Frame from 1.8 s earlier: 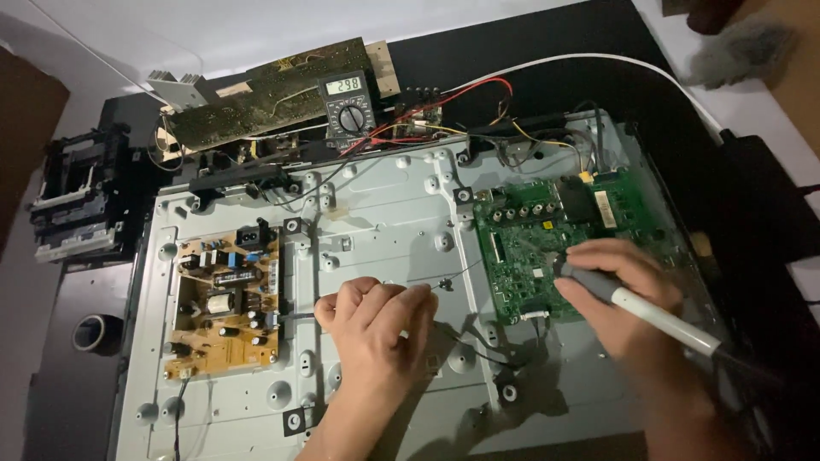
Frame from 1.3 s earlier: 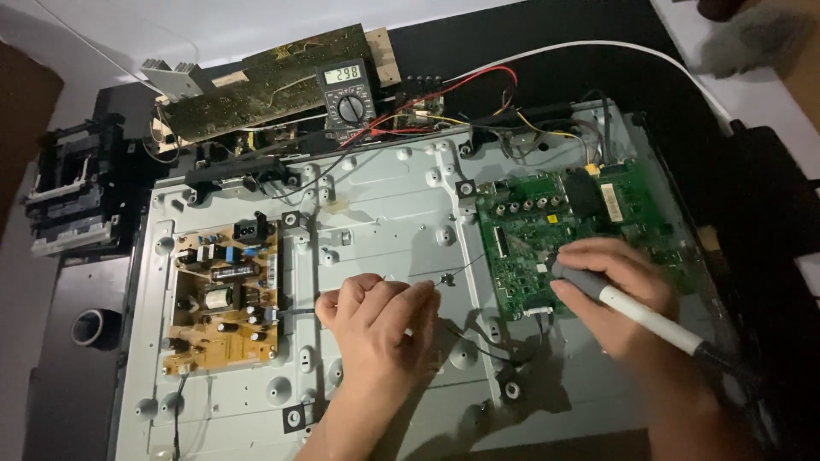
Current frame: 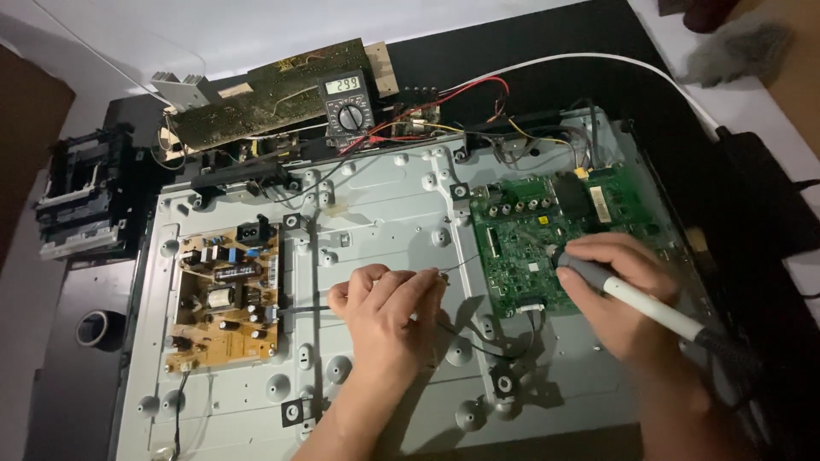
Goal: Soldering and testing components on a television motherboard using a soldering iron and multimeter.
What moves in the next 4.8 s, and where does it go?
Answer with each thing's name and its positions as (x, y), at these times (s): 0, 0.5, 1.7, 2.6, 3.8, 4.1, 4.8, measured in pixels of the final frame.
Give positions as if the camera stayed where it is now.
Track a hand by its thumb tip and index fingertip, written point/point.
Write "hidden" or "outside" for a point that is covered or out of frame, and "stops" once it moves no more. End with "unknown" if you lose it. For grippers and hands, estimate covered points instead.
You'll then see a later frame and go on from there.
white and grey soldering iron: (612, 287) (605, 291) (619, 294) (602, 285) (621, 301) (614, 299) (597, 295)
left hand: (436, 273)/(437, 276) (435, 276)/(437, 276) (423, 277)/(431, 281) (442, 269)/(445, 266) (429, 284)/(430, 284) (419, 289)/(425, 293) (432, 280)/(428, 280)
right hand: (561, 270)/(569, 251) (554, 277)/(559, 260) (565, 271)/(575, 252) (559, 260)/(558, 242) (563, 271)/(573, 254) (559, 277)/(565, 264) (546, 285)/(548, 259)

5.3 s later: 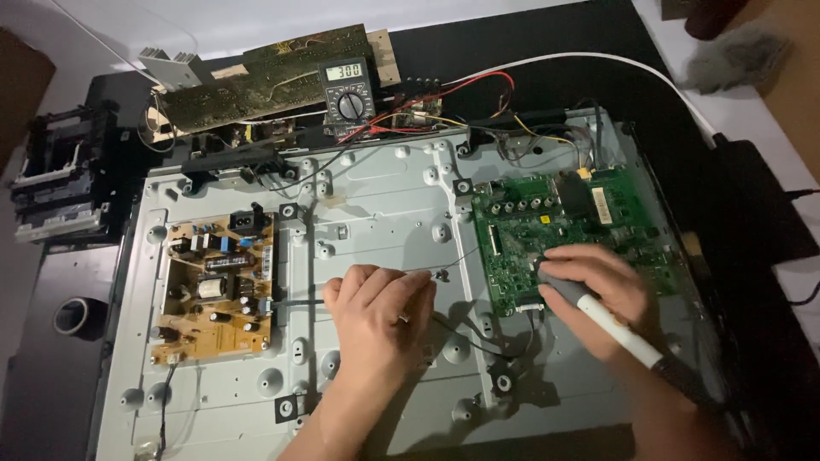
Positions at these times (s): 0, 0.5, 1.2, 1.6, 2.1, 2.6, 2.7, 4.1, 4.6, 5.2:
white and grey soldering iron: (587, 303) (610, 305) (618, 310) (612, 309) (603, 310) (592, 322) (597, 316) (606, 320) (626, 316) (616, 320)
left hand: (429, 280)/(429, 277) (428, 284)/(429, 289) (423, 294)/(432, 301) (423, 293)/(433, 300) (423, 296)/(433, 300) (421, 297)/(433, 300) (421, 298)/(430, 304) (422, 304)/(430, 305) (420, 302)/(422, 311) (409, 308)/(422, 312)
right hand: (540, 293)/(541, 270) (555, 287)/(561, 265) (560, 292)/(567, 281) (556, 291)/(558, 278) (550, 293)/(555, 279) (543, 301)/(544, 289) (546, 298)/(549, 283) (551, 298)/(552, 290) (567, 295)/(571, 289) (559, 302)/(561, 296)

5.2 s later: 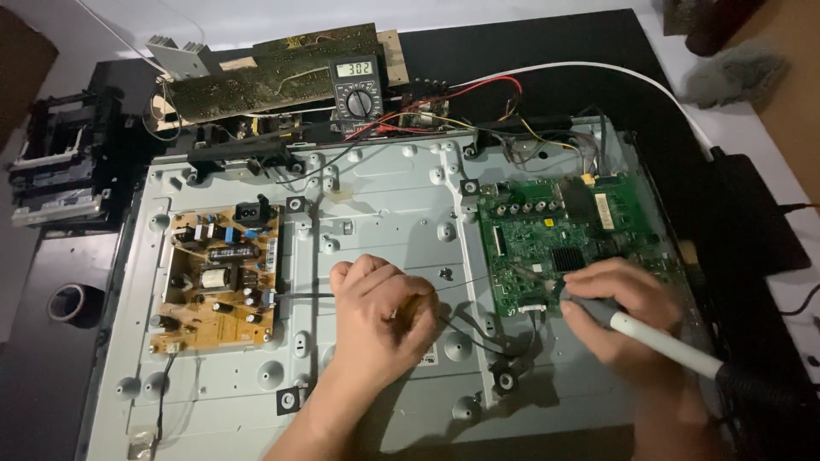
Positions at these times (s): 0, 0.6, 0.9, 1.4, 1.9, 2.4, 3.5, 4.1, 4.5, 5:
white and grey soldering iron: (619, 321) (580, 363) (606, 340) (605, 340) (602, 341) (614, 337) (592, 329) (603, 330) stops
left hand: (417, 302)/(430, 307) (419, 301)/(429, 305) (416, 303)/(426, 312) (417, 303)/(428, 309) (419, 305)/(423, 312) (413, 303)/(419, 310) (410, 293)/(414, 300) (408, 298)/(414, 304) stops
right hand: (562, 303)/(565, 297) (542, 331)/(540, 331) (553, 318)/(555, 303) (551, 317)/(553, 307) (549, 316)/(551, 307) (557, 314)/(560, 301) (539, 311)/(540, 296) (548, 309)/(550, 290) (542, 311)/(544, 296) (545, 311)/(549, 290)

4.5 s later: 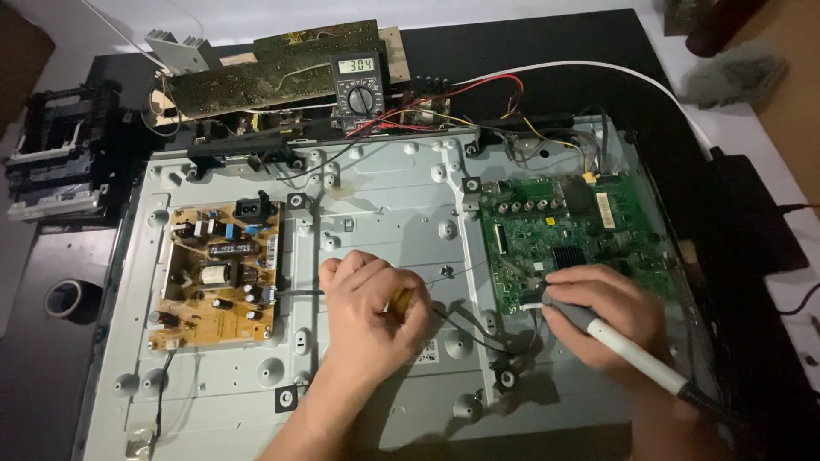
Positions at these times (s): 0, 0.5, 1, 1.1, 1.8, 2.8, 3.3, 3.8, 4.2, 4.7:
white and grey soldering iron: (596, 328) (601, 327) (593, 330) (591, 334) (574, 349) (615, 323) (610, 323) (606, 326) (623, 324) (616, 325)
right hand: (543, 309)/(546, 293) (546, 308)/(550, 288) (540, 311)/(543, 296) (539, 315)/(544, 299) (530, 325)/(534, 313) (560, 300)/(564, 293) (553, 300)/(557, 291) (550, 303)/(553, 297) (565, 298)/(570, 291) (560, 300)/(564, 294)

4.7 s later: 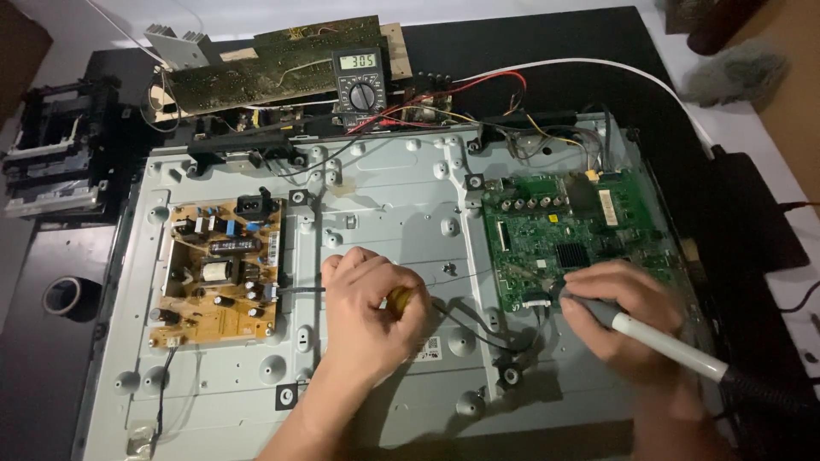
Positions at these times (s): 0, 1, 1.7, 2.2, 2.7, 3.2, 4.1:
white and grey soldering iron: (620, 321) (615, 325) (613, 325) (643, 322) (642, 321) (634, 326) (622, 334)
right hand: (563, 297)/(568, 291) (557, 302)/(561, 294) (554, 305)/(557, 296) (581, 294)/(590, 295) (579, 295)/(586, 298) (571, 301)/(579, 300) (563, 311)/(567, 303)

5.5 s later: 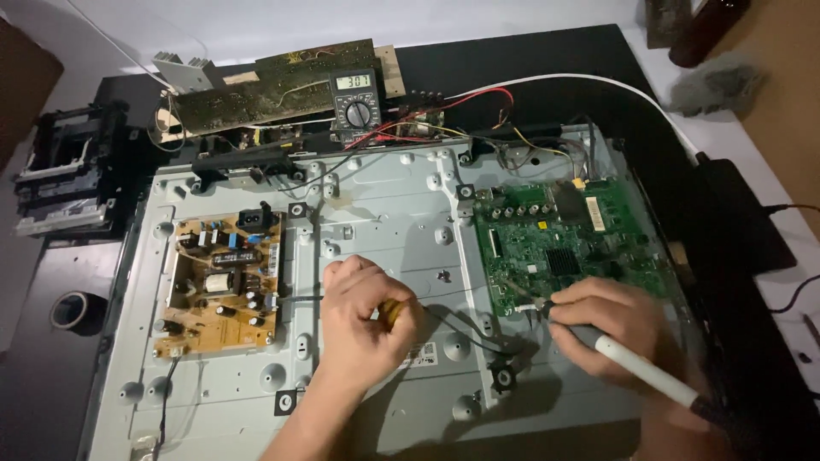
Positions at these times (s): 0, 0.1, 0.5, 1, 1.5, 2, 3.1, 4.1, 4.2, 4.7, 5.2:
white and grey soldering iron: (603, 344) (610, 334) (619, 332) (618, 333) (611, 334) (624, 333) (633, 329) (628, 335) (627, 336) stops
yellow spool of solder wire: (389, 311) (388, 312) (392, 310) (394, 312) (397, 312) (396, 313) (406, 317) stops
left hand: (401, 306)/(407, 315) (399, 304)/(404, 317) (400, 304)/(407, 318) (407, 302)/(412, 321) (405, 304)/(411, 319) (402, 307)/(409, 325) (417, 308)/(421, 325) stops
right hand: (551, 326)/(552, 321) (553, 315)/(555, 310) (561, 311)/(567, 308) (562, 312)/(564, 307) (557, 313)/(559, 308) (562, 312)/(569, 306) (572, 310)/(578, 310) (570, 317)/(574, 315) stops

